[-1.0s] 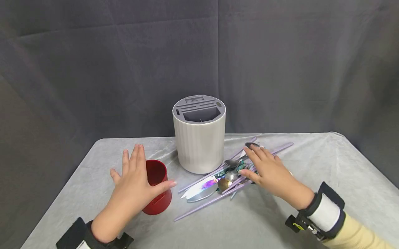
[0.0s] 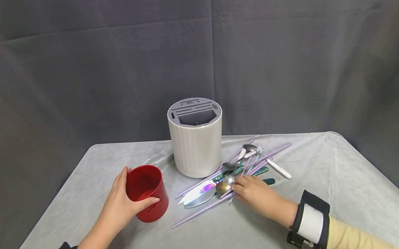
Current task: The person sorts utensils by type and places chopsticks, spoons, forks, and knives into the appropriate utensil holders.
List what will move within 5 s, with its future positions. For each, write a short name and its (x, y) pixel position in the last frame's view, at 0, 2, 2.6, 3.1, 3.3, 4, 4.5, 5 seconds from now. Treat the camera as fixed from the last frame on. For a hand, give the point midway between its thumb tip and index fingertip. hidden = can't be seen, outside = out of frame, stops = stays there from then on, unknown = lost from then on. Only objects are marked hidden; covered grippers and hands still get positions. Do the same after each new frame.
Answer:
purple chopstick: (209, 207) (187, 148) (166, 148) (159, 166) (157, 172) (162, 172) stops
right hand: (233, 189) (189, 162) (163, 160) (158, 173) (158, 174) (171, 167) (216, 170) (236, 178)

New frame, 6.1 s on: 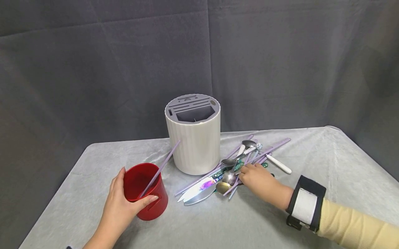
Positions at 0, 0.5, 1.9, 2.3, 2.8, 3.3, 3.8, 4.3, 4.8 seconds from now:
purple chopstick: (258, 162) (258, 162) (259, 163) (259, 159) (276, 126) (249, 137) (175, 173) (157, 183) (156, 182)
right hand: (244, 177) (244, 179) (256, 159) (258, 155) (273, 126) (257, 129) (185, 165) (162, 180) (172, 180)

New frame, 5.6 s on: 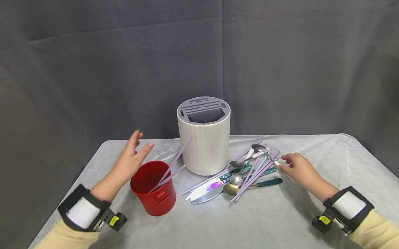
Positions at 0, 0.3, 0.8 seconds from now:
left hand: (150, 137) (171, 122) (176, 122)

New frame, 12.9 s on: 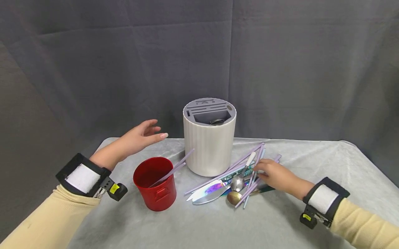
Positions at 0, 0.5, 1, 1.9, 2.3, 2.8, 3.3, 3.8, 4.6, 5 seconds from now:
purple chopstick: (257, 181) (259, 181) (259, 182) (277, 148) (243, 137) (199, 143) (182, 152) (177, 155) (175, 161) (175, 161)
left hand: (164, 129) (163, 159) (166, 166) (162, 166) (160, 167) stops
right hand: (253, 171) (261, 172) (259, 176) (263, 159) (225, 151) (195, 147) (176, 162) (175, 166) (219, 169) (254, 175)

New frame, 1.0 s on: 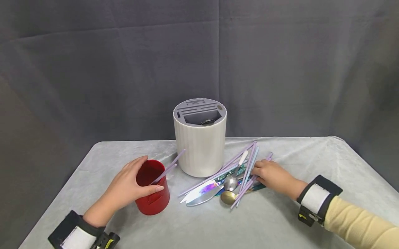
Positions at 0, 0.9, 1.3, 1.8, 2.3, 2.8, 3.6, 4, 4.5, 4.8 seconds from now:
purple chopstick: (252, 181) (268, 146) (233, 136) (190, 144) (174, 154) (169, 157) (167, 163) stops
left hand: (158, 168) (154, 169) (152, 170) (148, 172) stops
right hand: (252, 174) (254, 158) (216, 151) (186, 148) (168, 164) (166, 168) (211, 169) (247, 173) (249, 175) (250, 176)

